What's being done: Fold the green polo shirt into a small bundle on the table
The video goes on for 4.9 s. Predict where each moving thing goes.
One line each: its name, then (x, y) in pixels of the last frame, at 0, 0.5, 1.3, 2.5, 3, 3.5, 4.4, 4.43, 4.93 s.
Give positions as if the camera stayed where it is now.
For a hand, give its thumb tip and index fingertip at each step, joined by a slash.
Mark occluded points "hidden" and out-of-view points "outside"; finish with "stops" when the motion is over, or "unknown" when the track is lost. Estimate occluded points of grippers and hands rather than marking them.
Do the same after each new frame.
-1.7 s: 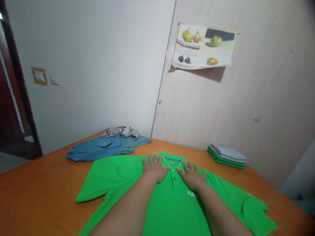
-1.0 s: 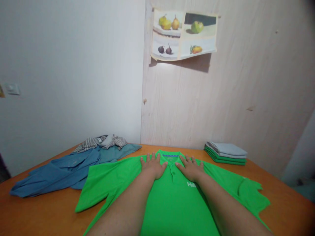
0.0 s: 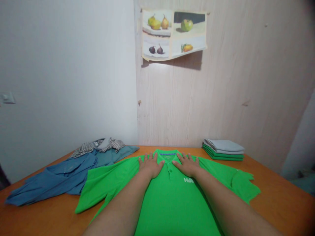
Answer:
green polo shirt: (170, 200) (174, 207) outside outside outside outside outside stops
left hand: (164, 160)/(156, 153) (148, 165)/(146, 160) (150, 225)/(141, 197) (148, 224)/(139, 195) (149, 224)/(140, 195) (148, 224)/(140, 194) outside/(125, 230) outside/(125, 231) outside/(154, 218)
right hand: (172, 161)/(177, 153) (207, 162)/(205, 161) (200, 214)/(205, 193) (199, 212)/(204, 193) (225, 201)/(219, 192) (232, 212)/(233, 195) outside/(238, 227) outside/(238, 228) outside/(225, 227)

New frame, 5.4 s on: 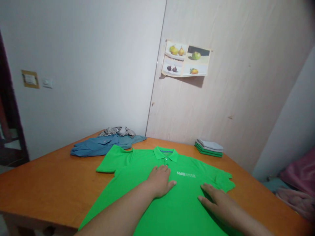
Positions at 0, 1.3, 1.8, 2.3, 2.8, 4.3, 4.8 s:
green polo shirt: (165, 193) (164, 186) stops
left hand: (177, 183)/(172, 171) (177, 184)/(173, 174) (176, 184)/(172, 174) (176, 184)/(172, 173) (177, 183)/(173, 172) (175, 184)/(171, 179) (175, 184)/(171, 178)
right hand: (198, 196)/(199, 186) (167, 161)/(166, 160) (167, 158)/(167, 158) (167, 158)/(167, 156) (170, 156)/(169, 159) (167, 160)/(166, 159) (169, 159)/(167, 159)

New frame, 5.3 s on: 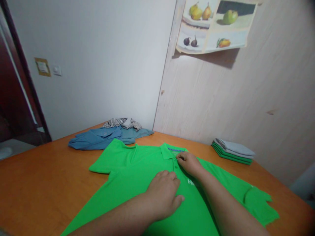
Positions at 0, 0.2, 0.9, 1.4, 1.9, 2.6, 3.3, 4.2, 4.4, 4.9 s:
left hand: (185, 200)/(180, 188) (185, 200)/(180, 188) (184, 202)/(180, 190) (184, 201)/(181, 189) (184, 202)/(180, 189) (185, 202)/(180, 189) (184, 202)/(181, 188) (178, 188)/(177, 185) (171, 179)/(173, 176) (178, 192)/(179, 180)

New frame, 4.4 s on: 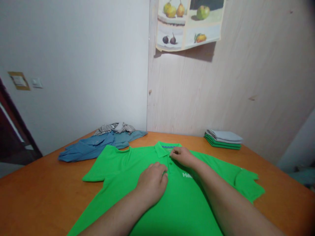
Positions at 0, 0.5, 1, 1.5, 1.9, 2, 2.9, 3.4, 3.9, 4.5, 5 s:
left hand: (167, 176)/(169, 173) (174, 187)/(174, 175) stops
right hand: (171, 155)/(172, 157) (172, 154)/(175, 158) (171, 154)/(170, 153) (169, 156)/(168, 155) (174, 151)/(173, 152) (174, 152)/(173, 153) (187, 143)/(185, 144) (175, 155)/(177, 149) (189, 141)/(189, 143) (188, 145)/(189, 144) (181, 144)/(181, 144)

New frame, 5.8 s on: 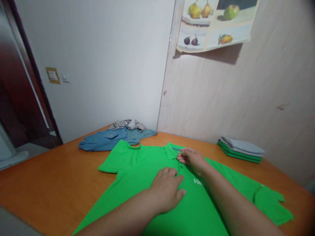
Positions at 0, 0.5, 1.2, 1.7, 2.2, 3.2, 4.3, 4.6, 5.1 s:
green polo shirt: (176, 195) (175, 194) (177, 201) (177, 201) (178, 199) (175, 190) stops
left hand: (186, 193)/(185, 180) (187, 194)/(185, 182) (185, 192)/(182, 178) (185, 192)/(182, 178) (176, 180)/(177, 173) (156, 154)/(153, 147) (165, 151)/(165, 150) (172, 152)/(170, 146) (172, 151)/(170, 146)
right hand: (182, 153)/(181, 151) (185, 152)/(184, 151) (203, 167)/(205, 165) (193, 165)/(192, 161) (178, 171)/(179, 162) stops

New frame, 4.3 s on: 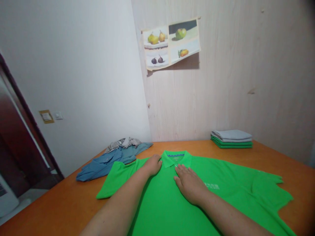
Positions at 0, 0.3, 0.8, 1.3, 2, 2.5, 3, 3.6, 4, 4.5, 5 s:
left hand: (162, 161)/(163, 159) (169, 160)/(167, 154) (169, 158)/(166, 154) (171, 165)/(171, 163) (170, 165)/(170, 163) (175, 167)/(174, 160) (171, 163)/(172, 162) (171, 166)/(174, 167) (171, 167)/(175, 168) stops

